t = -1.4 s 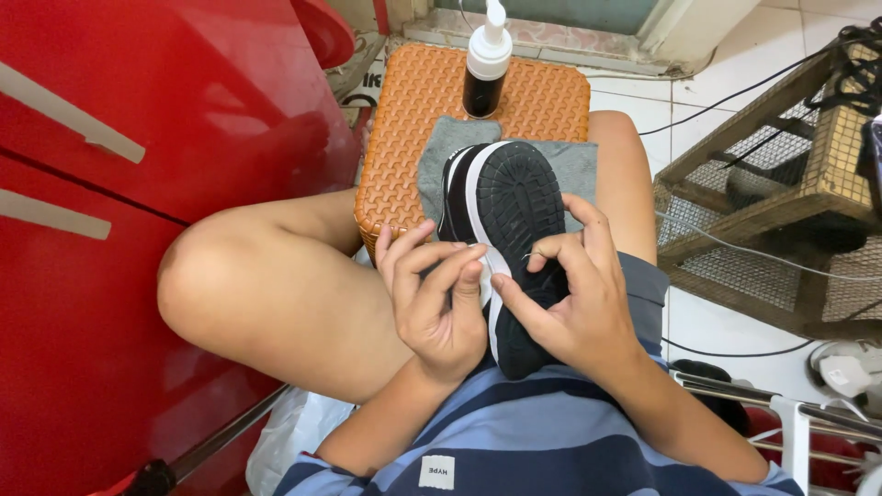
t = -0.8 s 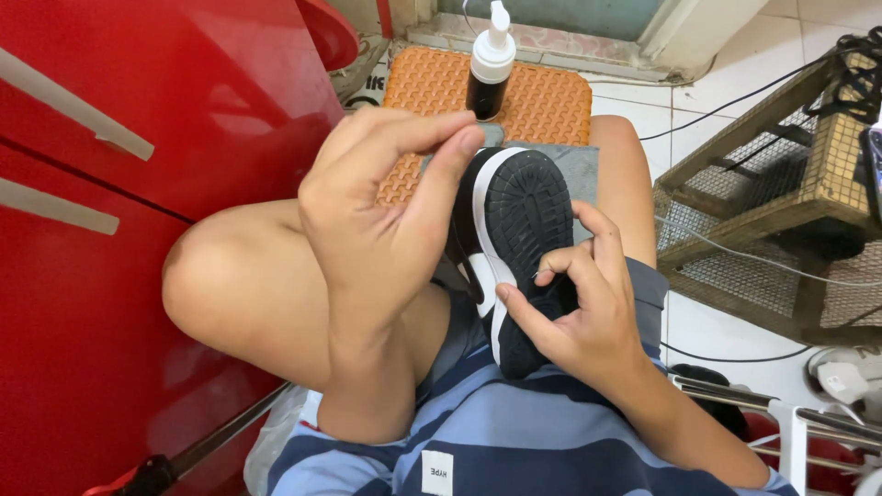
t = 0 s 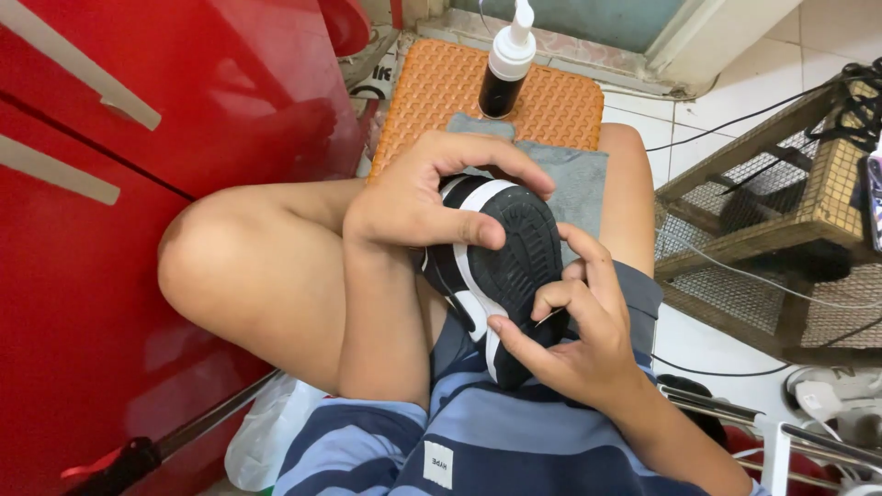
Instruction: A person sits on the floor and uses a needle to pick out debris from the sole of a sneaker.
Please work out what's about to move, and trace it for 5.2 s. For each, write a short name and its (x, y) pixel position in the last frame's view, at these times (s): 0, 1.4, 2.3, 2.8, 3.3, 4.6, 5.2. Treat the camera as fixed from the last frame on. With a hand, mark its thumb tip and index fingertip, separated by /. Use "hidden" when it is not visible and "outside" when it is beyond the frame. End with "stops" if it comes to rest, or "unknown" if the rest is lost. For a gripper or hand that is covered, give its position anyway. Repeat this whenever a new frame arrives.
thin metal needle: (543, 317) (560, 300) (517, 274) stops
left hand: (503, 240)/(544, 186) (473, 307)/(536, 199) (470, 313)/(536, 199) (472, 311)/(535, 200) (474, 310)/(536, 199) stops
right hand: (498, 315)/(545, 321) (569, 323)/(543, 277) (551, 284)/(531, 272) stops

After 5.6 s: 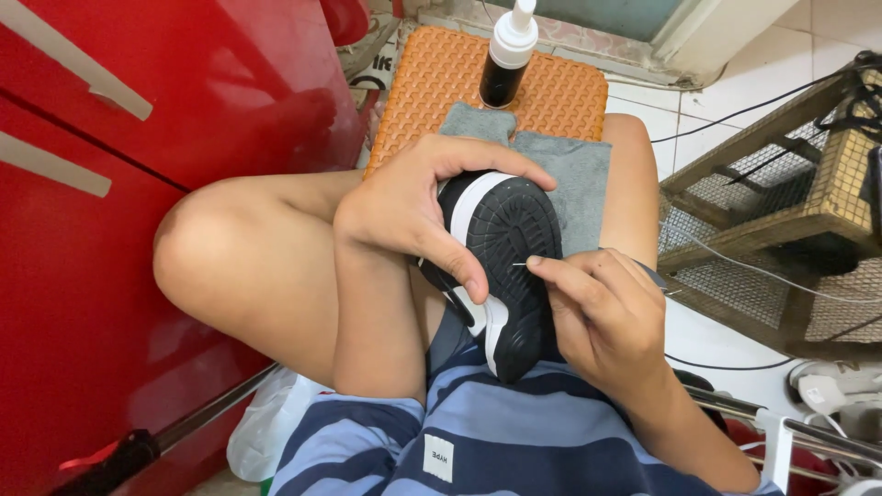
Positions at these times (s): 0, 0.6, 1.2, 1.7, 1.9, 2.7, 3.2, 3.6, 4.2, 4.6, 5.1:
thin metal needle: (522, 265) (548, 286) (570, 300) (596, 306) (598, 308) (555, 264) (547, 250) (532, 261) stops
right hand: (553, 273)/(538, 263) (543, 290)/(562, 284) (552, 322)/(554, 267) (541, 303)/(565, 265) (571, 282)/(563, 274) (581, 266)/(574, 259) (579, 268)/(569, 254) (563, 275)/(553, 266) stops

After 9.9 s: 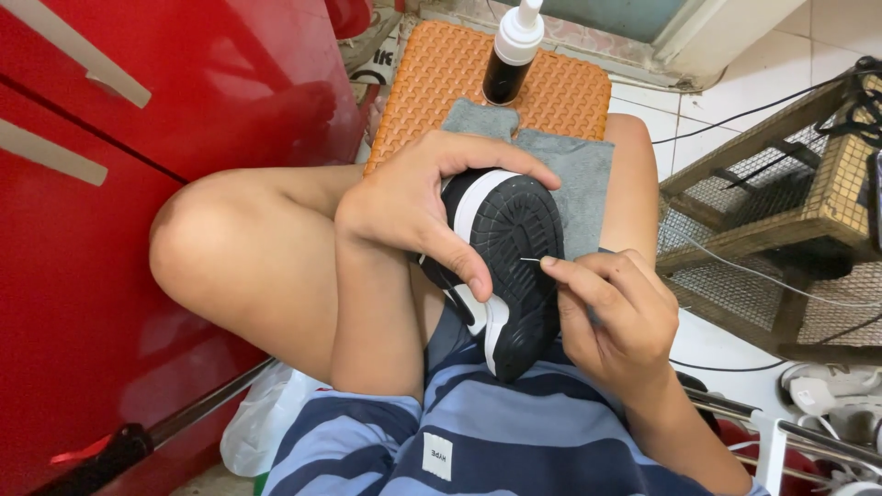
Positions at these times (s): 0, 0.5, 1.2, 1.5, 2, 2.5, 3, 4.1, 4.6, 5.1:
thin metal needle: (533, 259) (536, 259) (531, 266) (532, 261) (533, 260) (530, 262) (533, 260) (566, 254) (545, 249) (533, 269)
left hand: (485, 300)/(551, 188) (486, 297)/(548, 184) (485, 300)/(551, 188) (485, 300)/(551, 188) (485, 301)/(550, 189) (484, 301)/(549, 190) (485, 301)/(551, 188) (524, 263)/(539, 244) (531, 253)/(533, 241) (500, 203)/(501, 236)
right hand: (567, 271)/(551, 262) (567, 272)/(553, 264) (561, 275)/(547, 270) (564, 274)/(551, 266) (563, 271)/(550, 263) (562, 273)/(549, 266) (565, 272)/(552, 263) (588, 265)/(585, 253) (563, 259)/(562, 253) (560, 276)/(552, 271)

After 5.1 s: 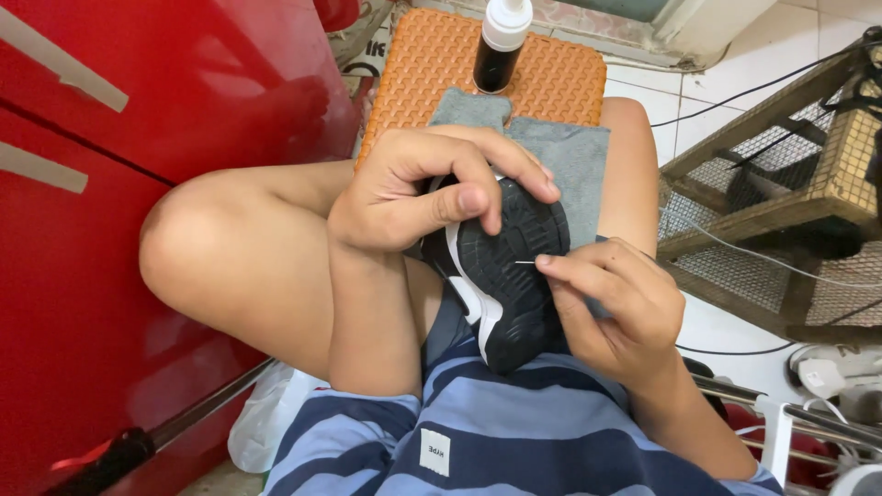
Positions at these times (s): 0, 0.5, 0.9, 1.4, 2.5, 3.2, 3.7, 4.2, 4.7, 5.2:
thin metal needle: (528, 262) (521, 263) (522, 262) (521, 263) (525, 260) (524, 259) (532, 264) (534, 239) (528, 261) (523, 267)
left hand: (485, 197)/(490, 230) (497, 210)/(509, 205) (502, 210)/(516, 208) (503, 212)/(515, 211) (504, 211)/(515, 211) (502, 210)/(512, 212) (508, 218)/(515, 217) (521, 245)/(525, 235) (503, 206)/(525, 217) (501, 212)/(523, 212)
right hand: (555, 268)/(547, 263) (551, 267)/(538, 262) (551, 266)/(537, 262) (552, 270)/(538, 261) (554, 266)/(543, 259) (553, 267)/(541, 261) (557, 269)/(550, 265) (568, 252)/(554, 241) (562, 269)/(545, 263) (559, 268)/(538, 264)

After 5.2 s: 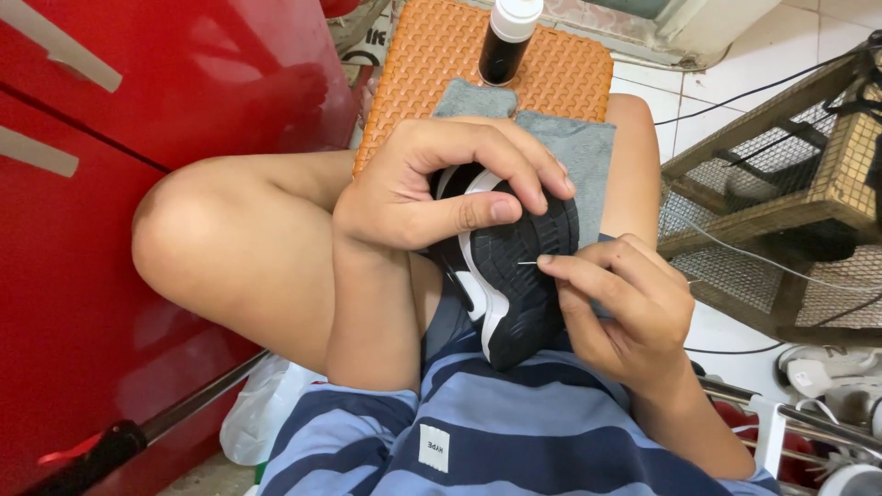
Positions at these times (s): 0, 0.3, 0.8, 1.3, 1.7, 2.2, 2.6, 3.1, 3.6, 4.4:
black and white sneaker: (506, 260) (506, 260) (505, 261) (506, 261) (512, 273) (509, 261) (509, 261) (503, 260) (503, 261) (521, 271)
thin metal needle: (531, 263) (531, 267) (530, 260) (537, 260) (553, 246) (558, 255) (534, 269) (526, 266) (527, 262) (569, 231)
left hand: (516, 206)/(538, 207) (516, 210)/(537, 210) (519, 218)/(536, 211) (520, 215)/(537, 208) (527, 266)/(547, 220) (517, 208)/(525, 221) (514, 199)/(536, 189) (515, 194)/(532, 204) (516, 210)/(526, 211) (554, 258)/(560, 225)
right hand: (568, 265)/(547, 261) (564, 267)/(546, 267) (567, 264)/(546, 260) (568, 258)/(552, 261) (583, 255)/(576, 247) (587, 264)/(578, 258) (571, 274)/(551, 270) (563, 271)/(542, 267) (563, 265)/(543, 262) (596, 246)/(591, 235)

